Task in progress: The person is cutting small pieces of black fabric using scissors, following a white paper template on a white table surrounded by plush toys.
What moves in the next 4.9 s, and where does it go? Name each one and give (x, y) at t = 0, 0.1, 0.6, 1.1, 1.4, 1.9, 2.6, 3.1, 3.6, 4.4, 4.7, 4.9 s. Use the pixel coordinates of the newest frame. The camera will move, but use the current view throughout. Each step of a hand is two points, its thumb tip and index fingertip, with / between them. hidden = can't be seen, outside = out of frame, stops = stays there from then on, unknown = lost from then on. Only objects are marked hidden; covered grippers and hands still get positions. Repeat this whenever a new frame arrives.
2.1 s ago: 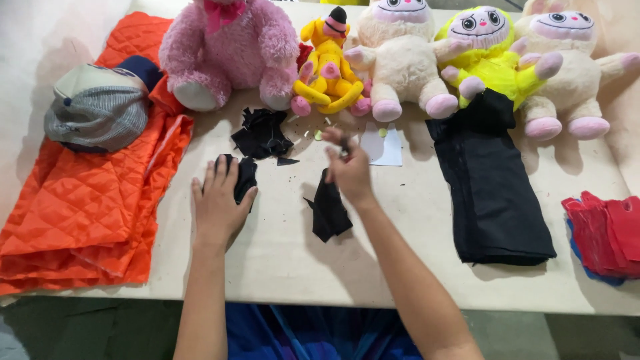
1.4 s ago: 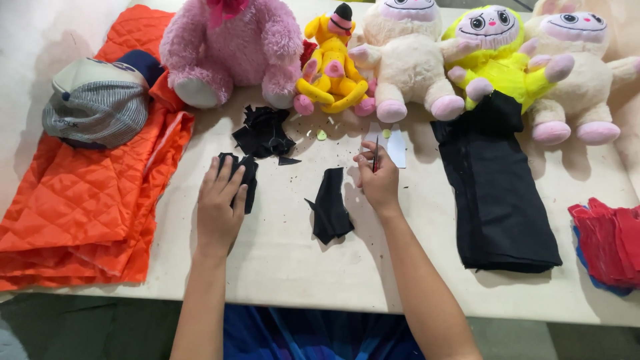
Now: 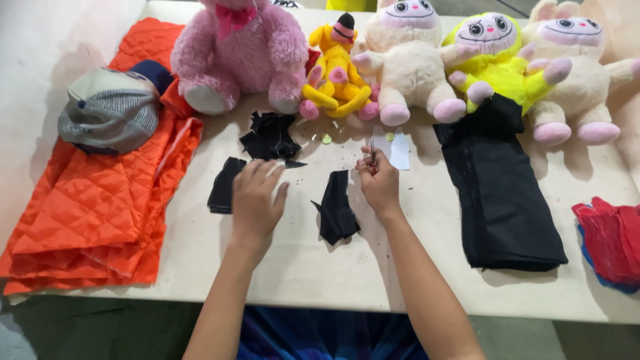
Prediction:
black fabric remnant: (336, 210) (336, 210) (336, 210) (338, 211) (329, 204) (325, 207) (338, 189) (355, 179) (348, 181) (338, 184) (348, 182) (344, 178)
red-handled thread snips: (372, 157) (373, 156) (372, 157) (374, 157) (374, 158) (371, 157) (369, 160) (394, 153) (391, 158) (372, 166) (384, 162) (381, 161)
small triangular black scrap: (294, 164) (300, 163) (293, 149) hidden hidden hidden hidden hidden hidden hidden hidden hidden
left hand: (288, 182)/(284, 167) (295, 174)/(297, 159) (284, 149)/(287, 151) (338, 185)/(328, 186) (321, 173)/(316, 174) (321, 175)/(311, 169) (342, 157)/(338, 127) (339, 172)/(338, 146) (326, 161)/(327, 139) (323, 159)/(329, 148) (335, 169)/(335, 149) (333, 168)/(329, 140)
right hand: (362, 161)/(361, 150) (362, 161)/(360, 150) (362, 158)/(360, 151) (363, 158)/(359, 153) (363, 160)/(360, 154) (360, 159)/(357, 154) (352, 168)/(352, 165) (377, 152)/(377, 149) (375, 162)/(372, 155) (348, 175)/(354, 179) (353, 169)/(356, 163) (352, 168)/(352, 159)

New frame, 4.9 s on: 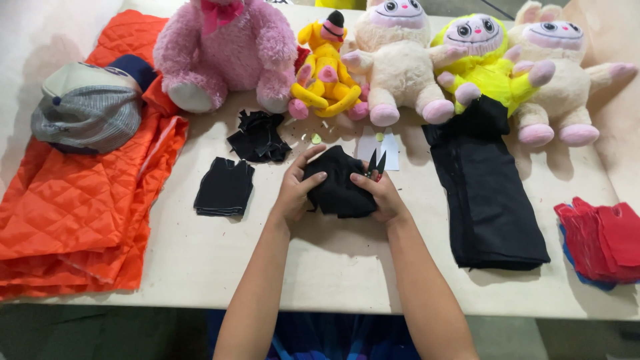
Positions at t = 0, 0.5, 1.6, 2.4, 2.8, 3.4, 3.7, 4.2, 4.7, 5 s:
black fabric remnant: (338, 183) (334, 182) (368, 185) (360, 205) (362, 209) (363, 197) (360, 195) (352, 190) stops
white paper template: (380, 151) (380, 151) (380, 151) (380, 151) (378, 152) (381, 149) (372, 151) (359, 183) (358, 184) (359, 192)
red-handled thread snips: (375, 166) (370, 166) (413, 166) (410, 166) (388, 170) (391, 172) (389, 177) (383, 191) (374, 184) (386, 177)
small yellow chalk piece: (379, 137) (379, 137) (379, 137) (379, 137) (379, 137) (382, 141) (376, 144) (356, 165) hidden hidden
left hand: (327, 172)/(322, 144) (322, 164)/(317, 138) (369, 198)/(367, 179) (363, 209)/(364, 190) (371, 224)/(369, 186) (374, 206)/(371, 170) (362, 213)/(350, 161) (363, 201)/(359, 168) (359, 204)/(356, 192) (355, 209)/(356, 206)
right hand: (346, 172)/(346, 164) (346, 175)/(342, 166) (388, 176)/(386, 175) (392, 158)/(396, 152) (379, 170)/(384, 156) (393, 166)/(388, 159) (384, 168)/(381, 163) (370, 184)/(367, 173) (383, 184)/(366, 172) (392, 175)/(383, 170)

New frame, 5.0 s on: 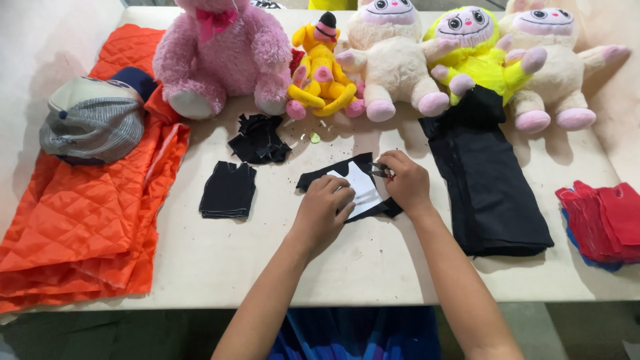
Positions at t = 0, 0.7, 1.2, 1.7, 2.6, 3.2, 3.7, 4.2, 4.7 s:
white paper template: (356, 187) (352, 179) (353, 178) (352, 177) (349, 177) (349, 179) (345, 185) (341, 187) (339, 190)
red-handled thread snips: (383, 171) (392, 165) (393, 163) (393, 162) (396, 161) (394, 162) (366, 189) (357, 196) (355, 200)
left hand: (352, 203)/(353, 200) (365, 204)/(369, 186) (370, 201)/(368, 188) (370, 199)/(368, 179) (366, 196)/(364, 178) (366, 198)/(362, 183) (310, 180)/(305, 177) (312, 168)/(315, 169) (296, 165)/(293, 152)
right hand: (389, 169)/(379, 165) (384, 161)/(385, 159) (384, 162)/(386, 159) (385, 161)/(386, 156) (385, 161)/(387, 156) (383, 161)/(386, 157) (370, 184)/(358, 175) (363, 188)/(351, 183) (361, 190)/(350, 186)

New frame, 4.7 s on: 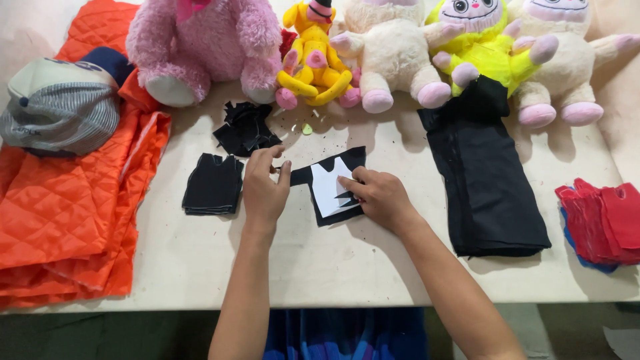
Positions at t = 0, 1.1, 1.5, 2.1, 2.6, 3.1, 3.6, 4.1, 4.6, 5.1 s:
white paper template: (332, 187) (332, 188) (332, 188) (333, 189) (332, 189) (332, 189) (332, 189) (332, 189) (337, 188) (345, 185)
red-handled thread snips: (349, 198) (350, 199) (350, 199) (348, 200) (349, 197) (350, 196) (350, 196) (350, 196) (351, 195) (392, 164)
left hand: (287, 162)/(283, 148) (315, 181)/(318, 168) (314, 182)/(317, 169) (313, 181)/(316, 167) (311, 181)/(307, 162) (311, 182)/(308, 164) (312, 183)/(310, 167) (311, 182)/(311, 168) (329, 188)/(337, 177) (347, 195)/(346, 188)
right hand: (356, 188)/(344, 184) (343, 198)/(342, 180) (345, 200)/(342, 182) (345, 199)/(341, 182) (345, 199)/(343, 180) (341, 198)/(343, 181) (343, 196)/(344, 181) (345, 197)/(344, 181) (354, 194)/(347, 183) (385, 158)/(376, 148)

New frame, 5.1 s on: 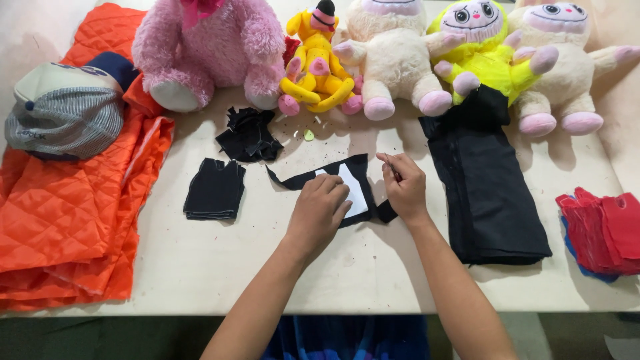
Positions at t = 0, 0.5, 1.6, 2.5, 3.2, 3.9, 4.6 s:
red-handled thread snips: (393, 170) (388, 171) (385, 168) (380, 176) (388, 186) (377, 199) (373, 197)
left hand: (349, 201)/(347, 194) (350, 201)/(351, 188) (359, 205)/(354, 188) stops
right hand: (387, 164)/(377, 155) (384, 167)/(373, 157) (376, 163)/(377, 162) (372, 171)/(376, 176) (377, 188)/(376, 190) (375, 204)/(379, 207) (379, 204)/(379, 206)

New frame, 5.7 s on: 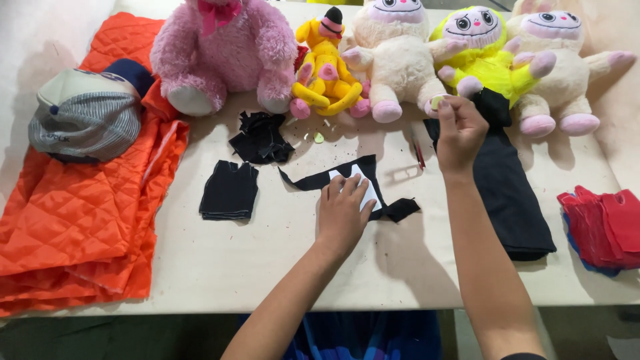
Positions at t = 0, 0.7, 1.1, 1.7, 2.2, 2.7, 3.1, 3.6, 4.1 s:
small yellow chalk piece: (437, 102) (380, 199) (377, 192) (377, 186) (372, 176) hidden hidden hidden hidden
right hand: (442, 99)/(436, 105) (382, 195)/(388, 203) (378, 190)/(385, 199) (381, 185)/(386, 192) (372, 175)/(377, 180) (376, 175)/(378, 182) (368, 171)/(372, 177) (362, 158)/(364, 165) (367, 163)/(371, 163)

